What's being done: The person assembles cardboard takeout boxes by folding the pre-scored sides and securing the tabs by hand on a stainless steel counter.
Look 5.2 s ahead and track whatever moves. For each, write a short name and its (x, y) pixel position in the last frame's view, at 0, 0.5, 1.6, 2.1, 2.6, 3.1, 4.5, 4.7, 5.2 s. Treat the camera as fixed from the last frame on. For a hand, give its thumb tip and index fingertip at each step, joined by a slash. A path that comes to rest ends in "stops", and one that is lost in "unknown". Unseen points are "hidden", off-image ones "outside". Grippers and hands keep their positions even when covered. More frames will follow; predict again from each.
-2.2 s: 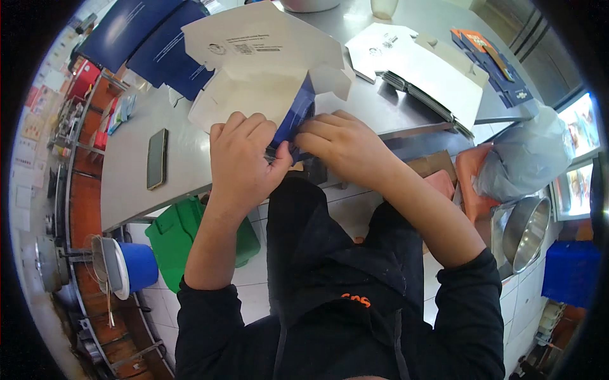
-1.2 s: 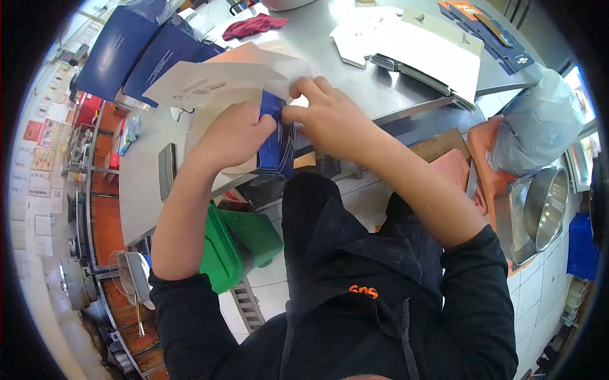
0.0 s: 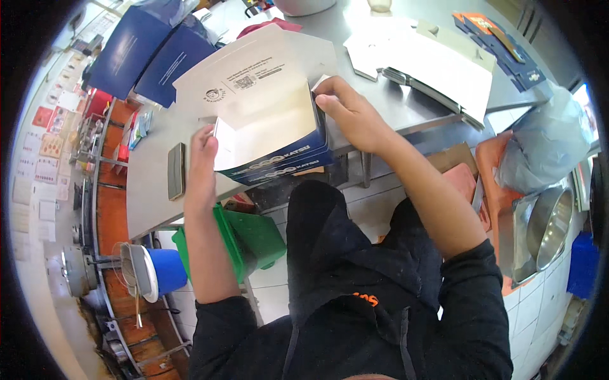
blue and white cardboard takeout box: hidden hidden (437, 67) (520, 91) (447, 250) (424, 257) (430, 219) (420, 220) (410, 220)
left hand: (213, 136)/(212, 124) (240, 154)/(224, 123) (219, 165)/(197, 151) (317, 201)/(294, 187) (422, 259)/(414, 253) (423, 254)/(418, 256) (413, 185)/(428, 179) (405, 190)/(409, 185) (409, 218)/(426, 207)
right hand: (319, 102)/(315, 93) (316, 127)/(312, 84) (445, 79)/(445, 82) (533, 138)/(535, 132) (480, 264)/(476, 250) (437, 250)/(436, 236) (446, 241)/(475, 206) (438, 260)/(466, 202) (443, 246)/(439, 226)

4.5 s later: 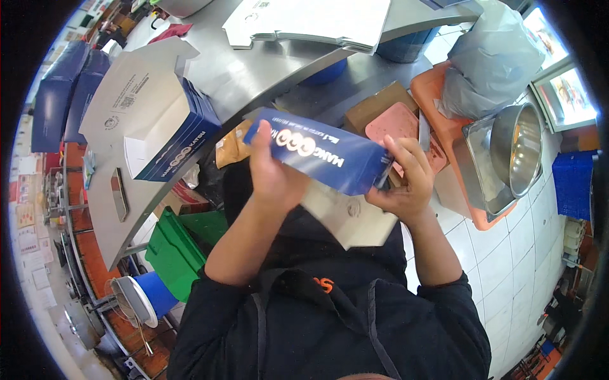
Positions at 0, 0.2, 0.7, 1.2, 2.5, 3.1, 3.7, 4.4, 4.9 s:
blue and white cardboard takeout box: (324, 166) (318, 170) (293, 173) (293, 175) (340, 180) (343, 126) (145, 95) (118, 139) (123, 128)
left hand: (287, 135)/(307, 123) (295, 144)/(301, 137) (289, 172)/(317, 154) (297, 165)/(319, 154) (321, 202)/(301, 212) (343, 245)/(332, 237) (139, 165)/(121, 143) (150, 167)/(118, 160) (154, 157)/(141, 154)
right hand: (362, 185)/(378, 136) (354, 210)/(364, 134) (348, 192)/(326, 171) (360, 181)/(342, 156) (367, 175)/(380, 161) (394, 196)/(417, 146) (173, 62)/(164, 42) (168, 138)/(138, 110) (176, 144)/(169, 143)

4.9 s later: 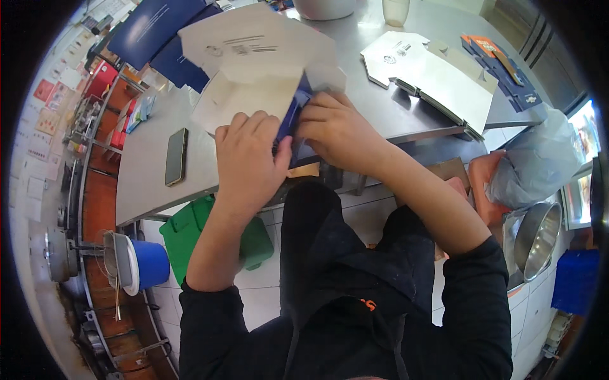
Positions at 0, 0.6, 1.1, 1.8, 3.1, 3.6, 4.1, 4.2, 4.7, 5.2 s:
blue and white cardboard takeout box: (259, 93) (256, 102) (249, 103) (248, 120) (286, 106) (286, 105) (281, 104) stops
blue and white cardboard takeout box: (433, 78) (433, 78) (433, 78) (433, 78) (433, 78) (433, 78) (433, 78) (433, 78) (453, 79) (554, 100)
left hand: (285, 143)/(274, 133) (283, 143)/(265, 147) (279, 121)/(275, 124) (296, 122)/(282, 139) (228, 130)/(247, 115) (234, 135)/(247, 116) (219, 137)/(238, 119) (217, 142)/(235, 124) (214, 178)/(210, 156) (296, 209)/(269, 183)
right hand: (309, 142)/(302, 138) (298, 150)/(297, 146) (312, 121)/(299, 115) (306, 118)/(294, 112) (336, 117)/(322, 82) (335, 118)/(325, 82) (438, 103)/(441, 91) (442, 105)/(442, 94) (448, 99)/(446, 101) (543, 150)/(542, 145)

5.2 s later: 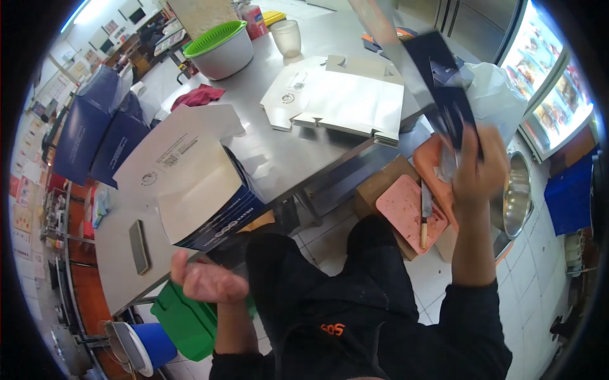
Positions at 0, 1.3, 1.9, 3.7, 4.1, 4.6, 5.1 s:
blue and white cardboard takeout box: (433, 81) (376, 269) (356, 234) (351, 237) (342, 243) (341, 256) (335, 260)
left hand: (227, 278)/(199, 264) (374, 264)/(367, 269) (356, 223)/(363, 204) (306, 215)/(328, 206) (377, 265)/(377, 239) (316, 249)/(334, 234) (347, 259)/(364, 243)
right hand: (468, 128)/(466, 123) (385, 257)/(377, 244) (369, 283)/(368, 268) (377, 262)/(388, 216) (377, 255)/(370, 227) (381, 285)/(372, 266) (371, 283)/(363, 253)

